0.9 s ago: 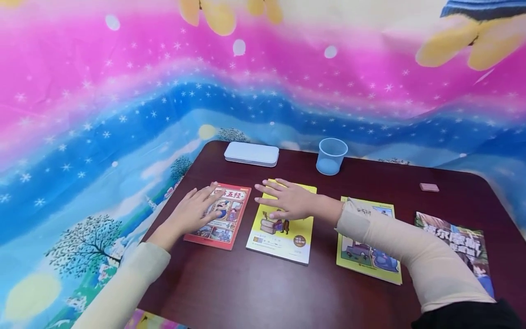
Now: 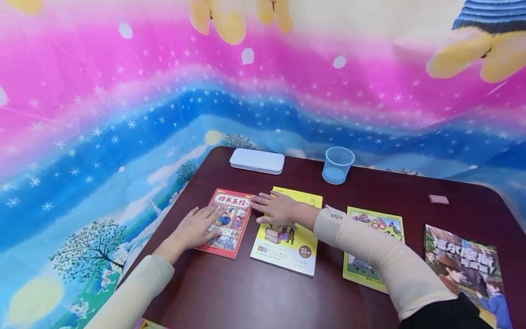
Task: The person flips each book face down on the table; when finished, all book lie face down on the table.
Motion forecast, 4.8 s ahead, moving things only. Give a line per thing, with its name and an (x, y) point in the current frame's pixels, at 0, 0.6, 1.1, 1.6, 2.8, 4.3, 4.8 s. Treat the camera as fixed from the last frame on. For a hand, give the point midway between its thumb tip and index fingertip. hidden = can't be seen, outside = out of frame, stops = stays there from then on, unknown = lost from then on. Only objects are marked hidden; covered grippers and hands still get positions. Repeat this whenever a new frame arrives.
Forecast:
red book: (221, 223) (221, 223) (221, 223) (222, 223) (218, 209) (236, 211) (234, 214)
left hand: (225, 222) (220, 225) (211, 226) (208, 229) (204, 211) (232, 234) (225, 236)
right hand: (256, 213) (255, 215) (253, 209) (253, 209) (249, 205) (251, 175) (254, 184)

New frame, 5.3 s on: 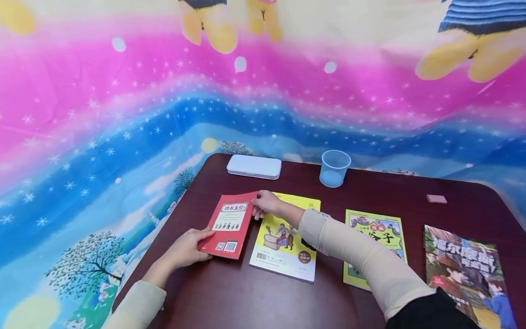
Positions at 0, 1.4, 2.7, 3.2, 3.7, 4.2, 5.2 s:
left hand: (216, 244) (212, 246) (252, 214) (281, 217) (286, 229) (283, 230) (273, 235)
right hand: (253, 201) (257, 210) (302, 182) (328, 191) (330, 206) (327, 208) (316, 220)

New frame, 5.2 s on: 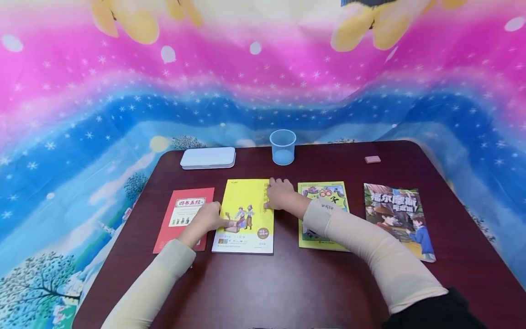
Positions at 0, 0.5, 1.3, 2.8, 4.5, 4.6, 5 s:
yellow and white book: (245, 215) (246, 215) (248, 216) (246, 203) (261, 203) stops
left hand: (231, 220) (229, 224) (230, 224) (246, 195) (271, 223) (271, 223) (269, 230)
right hand: (270, 199) (269, 198) (268, 195) (256, 175) unknown

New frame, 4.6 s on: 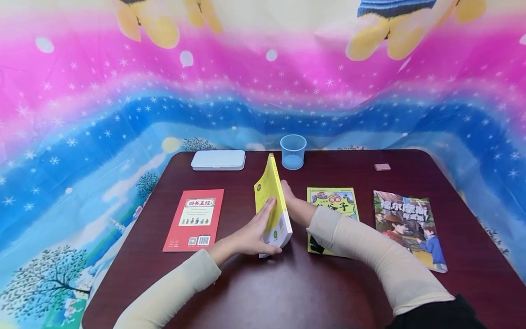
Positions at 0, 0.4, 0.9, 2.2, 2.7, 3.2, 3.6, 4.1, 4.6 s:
yellow and white book: (272, 204) (274, 206) (270, 213) (265, 214) stops
left hand: (282, 224) (279, 231) (271, 243) (250, 242) (251, 242) (251, 243) (253, 244) (289, 239) (313, 248)
right hand: (279, 184) (289, 164) (292, 176) (295, 192) (294, 194) (294, 196) (292, 191) (311, 192) (344, 210)

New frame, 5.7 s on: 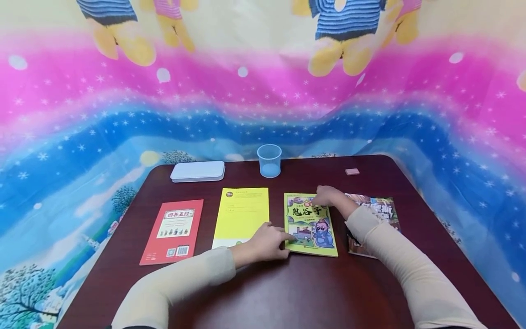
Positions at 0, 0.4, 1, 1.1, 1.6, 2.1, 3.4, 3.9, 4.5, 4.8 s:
lime green cartoon book: (309, 223) (306, 220) (307, 215) (307, 212) (300, 205) (300, 204) (307, 208) (309, 209) (310, 213) (310, 215)
left hand: (294, 246) (292, 231) (291, 215) (294, 211) (300, 200) (304, 202) (301, 236) (300, 240) (290, 244) (291, 246)
right hand: (317, 195) (316, 189) (316, 192) (314, 191) (306, 187) (307, 165) (319, 168) (326, 179) (328, 188) (328, 190)

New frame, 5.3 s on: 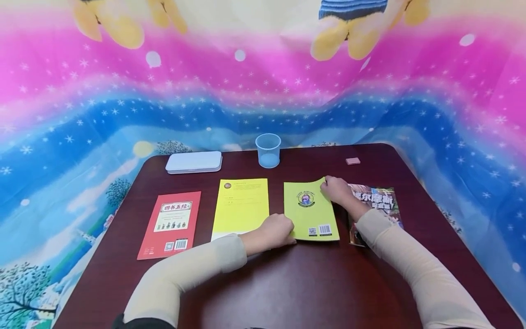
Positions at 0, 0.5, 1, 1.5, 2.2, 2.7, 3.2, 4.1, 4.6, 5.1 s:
left hand: (293, 241) (294, 240) (295, 242) (294, 241) (334, 216) (351, 225) (357, 234) (358, 241) (359, 235) (362, 215)
right hand: (327, 181) (328, 185) (326, 185) (327, 181) (362, 179) (384, 180) (391, 195) (388, 203) (387, 200) (390, 188)

